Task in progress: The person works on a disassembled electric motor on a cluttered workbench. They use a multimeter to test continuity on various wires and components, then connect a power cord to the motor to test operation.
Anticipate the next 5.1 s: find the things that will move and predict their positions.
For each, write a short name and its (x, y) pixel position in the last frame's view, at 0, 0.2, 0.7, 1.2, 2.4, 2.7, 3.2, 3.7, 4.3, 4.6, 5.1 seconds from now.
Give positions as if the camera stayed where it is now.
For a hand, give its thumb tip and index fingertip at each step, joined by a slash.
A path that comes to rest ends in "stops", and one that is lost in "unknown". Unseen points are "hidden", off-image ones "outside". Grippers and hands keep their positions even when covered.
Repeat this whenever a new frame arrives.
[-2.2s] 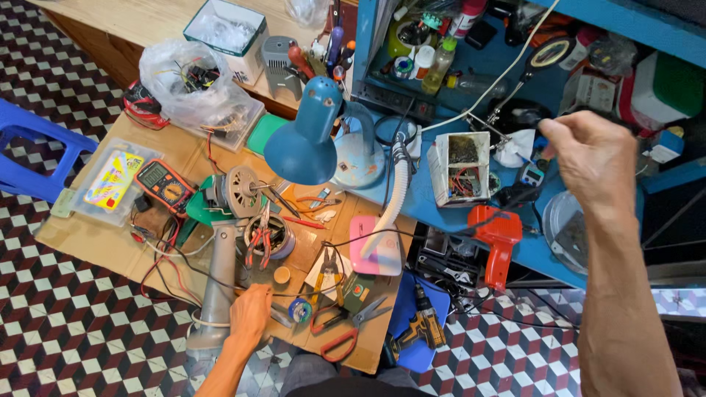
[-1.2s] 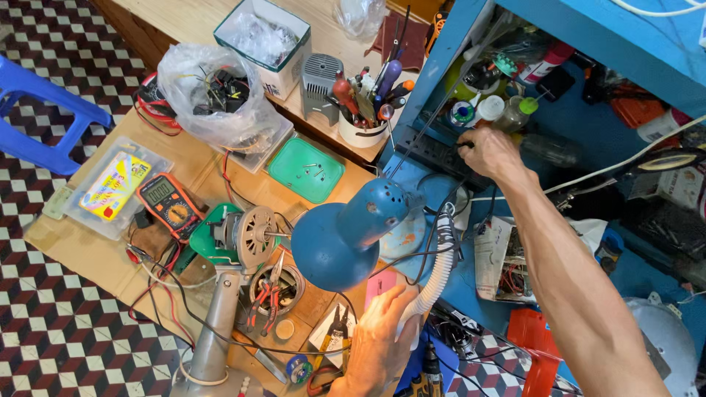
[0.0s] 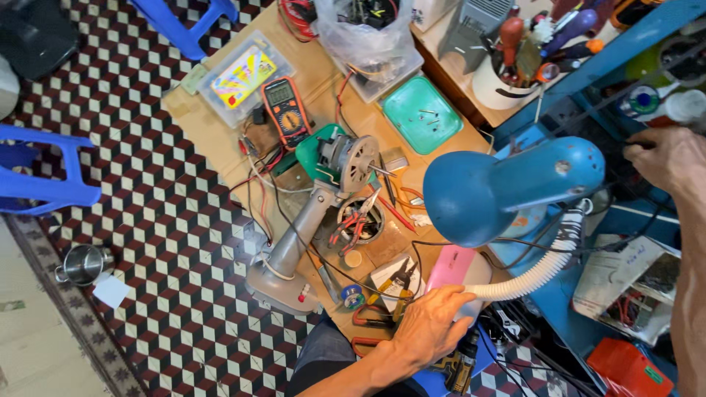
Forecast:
black power cord with plug: (485, 243) (460, 246) (450, 246) (441, 247) (396, 252) (396, 259) (394, 238) stops
left hand: (467, 323)/(469, 296) (460, 326)/(462, 301) (460, 327)/(461, 301) (419, 228)/(420, 221) (346, 275)/(346, 264) (327, 228)/(326, 215) (351, 211)/(349, 183) (347, 209)/(349, 187) (345, 206)/(347, 193) stops
right hand: (625, 150)/(631, 142) (625, 145)/(625, 143) (618, 145)/(625, 148) (618, 145)/(624, 147) (652, 255)/(651, 255) (434, 321)/(435, 317) (388, 173)/(390, 177) (392, 165)/(394, 182) (408, 160)/(396, 192) (389, 169)/(395, 186) (415, 156)/(400, 185)

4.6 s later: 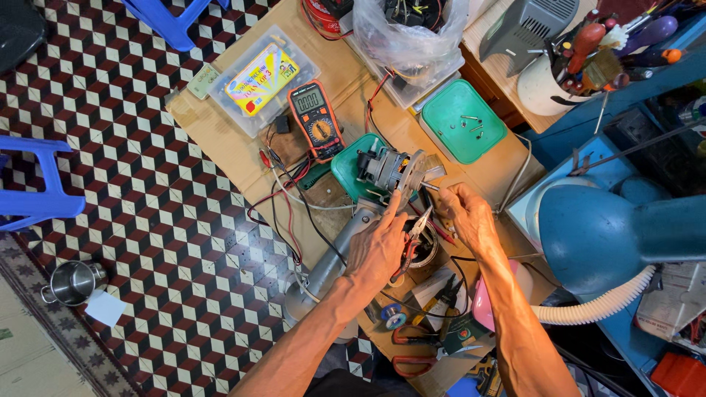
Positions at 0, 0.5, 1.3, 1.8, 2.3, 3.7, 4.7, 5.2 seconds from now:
black power cord with plug: (455, 261) (455, 261) (455, 261) (455, 261) (397, 336) (319, 249) stops
white fan cord: (324, 208) (324, 208) (324, 208) (324, 208) (324, 208) (301, 267) (296, 262) (299, 259)
left hand: (403, 236)/(400, 221) (400, 236)/(400, 220) (399, 238)/(397, 225) (418, 302)/(424, 286) (349, 378)/(360, 363) (167, 215)/(183, 211) (179, 216)/(192, 212) (191, 219)/(205, 217)
right hand: (443, 191)/(445, 206) (473, 176)/(449, 205) (475, 206)/(449, 219) (492, 283)/(476, 269) (412, 377)/(404, 354) (264, 309)/(260, 303) (247, 278)/(250, 272) (245, 277)/(244, 272)

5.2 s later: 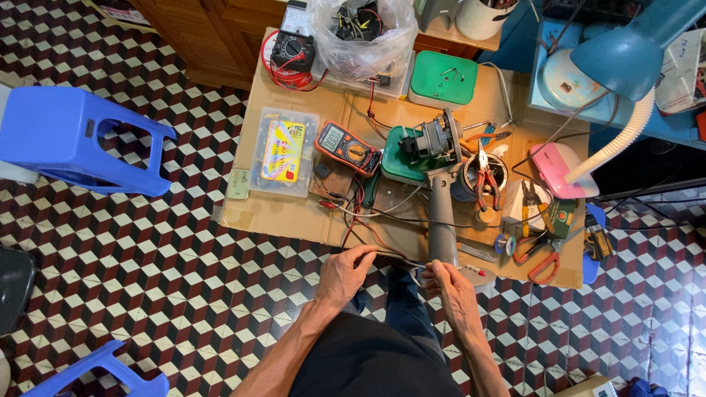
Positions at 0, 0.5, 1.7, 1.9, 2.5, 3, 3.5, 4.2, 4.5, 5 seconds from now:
grey fan stand with exposed motor: (441, 182) (441, 182) (441, 182) (441, 182) (441, 182) (441, 182) (441, 182) (433, 197) (426, 204) (421, 211)
white fan cord: (410, 262) (415, 268) (423, 266) (423, 266) (422, 267) (423, 267) (422, 268) (398, 213) stops
left hand: (372, 256)/(374, 251) (388, 259)/(391, 254) (396, 269)/(398, 263) (396, 269)/(398, 262) (398, 269)/(400, 262) (398, 269)/(400, 263) (407, 262)/(408, 257) (456, 209)/(434, 196) (458, 206)/(432, 198) (457, 209)/(428, 204)
right hand: (440, 265)/(425, 271) (437, 266)/(425, 271) (433, 268)/(423, 277) (433, 269)/(422, 277) (432, 270)/(423, 277) (430, 269)/(421, 276) (440, 268)/(428, 272) (515, 123)/(509, 127) (482, 132)/(477, 126) (474, 140)/(472, 140)

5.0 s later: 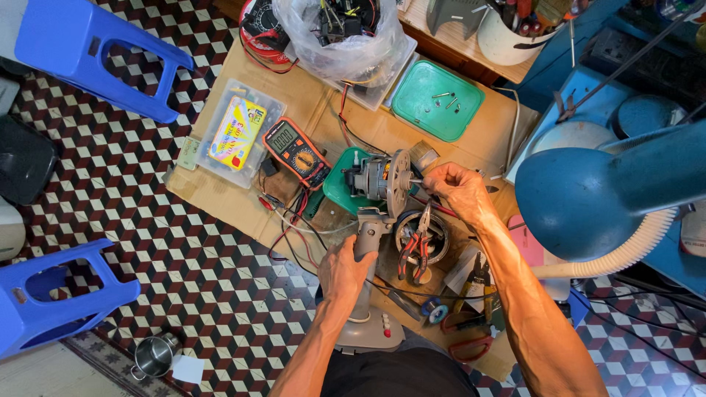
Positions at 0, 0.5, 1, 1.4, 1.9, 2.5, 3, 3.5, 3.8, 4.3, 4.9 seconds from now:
right hand: (430, 183)/(429, 182) (429, 182)/(430, 181) (434, 180)/(430, 180) (429, 182)/(428, 179) (429, 177)/(430, 186) (460, 149)/(450, 196) (430, 177)/(436, 184) (455, 150)/(446, 194) (453, 160)/(445, 181) (436, 162)/(450, 196) (470, 156)/(450, 187)

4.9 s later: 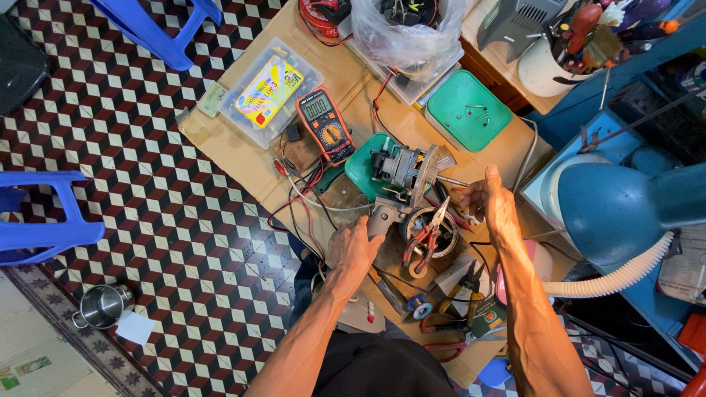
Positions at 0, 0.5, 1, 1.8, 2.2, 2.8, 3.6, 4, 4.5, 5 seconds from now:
black power cord with plug: (428, 291) (428, 291) (428, 291) (428, 291) (428, 291) (428, 291) (428, 291) (428, 291) (592, 218) (601, 210)
left hand: (382, 240)/(364, 220) (382, 239)/(364, 216) (379, 239)/(363, 218) (378, 239)/(361, 218) (379, 241)/(363, 219) (383, 242)/(367, 223) (393, 263)/(389, 243) (545, 323)/(557, 301) (556, 305)/(560, 285) (557, 297)/(562, 278)
right hand: (497, 168)/(467, 194) (501, 200)/(473, 206) (421, 251)/(440, 240) (398, 277)/(423, 246) (390, 271)/(414, 243) (391, 276)/(414, 244) (634, 329)/(620, 314) outside (689, 132)/outside (685, 125)/(697, 116)

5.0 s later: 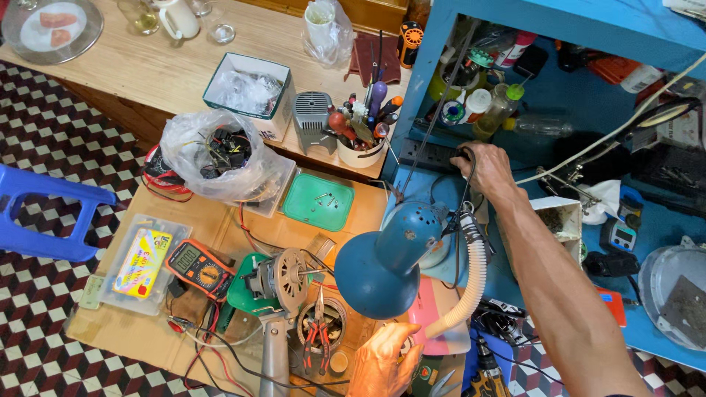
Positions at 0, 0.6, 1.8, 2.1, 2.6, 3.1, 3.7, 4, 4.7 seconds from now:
black power cord with plug: (457, 237) (446, 250) (438, 251) (443, 244) (442, 246) (436, 255) (325, 354) (352, 390) (262, 357)
red lead with alligator clip: (196, 353) (196, 353) (196, 353) (196, 353) (196, 353) (196, 353) (196, 353) (196, 353) (203, 332)
left hand: (419, 347)/(416, 327) (391, 355)/(387, 335) (387, 381)/(385, 358) (420, 375)/(420, 351) (413, 373)/(412, 353) (408, 380)/(407, 359) outside outside/(309, 393) (188, 340)/(196, 337)
right hand: (454, 162)/(461, 152) (454, 159)/(460, 148) (445, 164)/(450, 151) (436, 158)/(456, 155) (448, 155)/(458, 161) (449, 161)/(460, 161) (491, 196)/(491, 203) (392, 340)/(387, 343) (181, 321)/(186, 314)

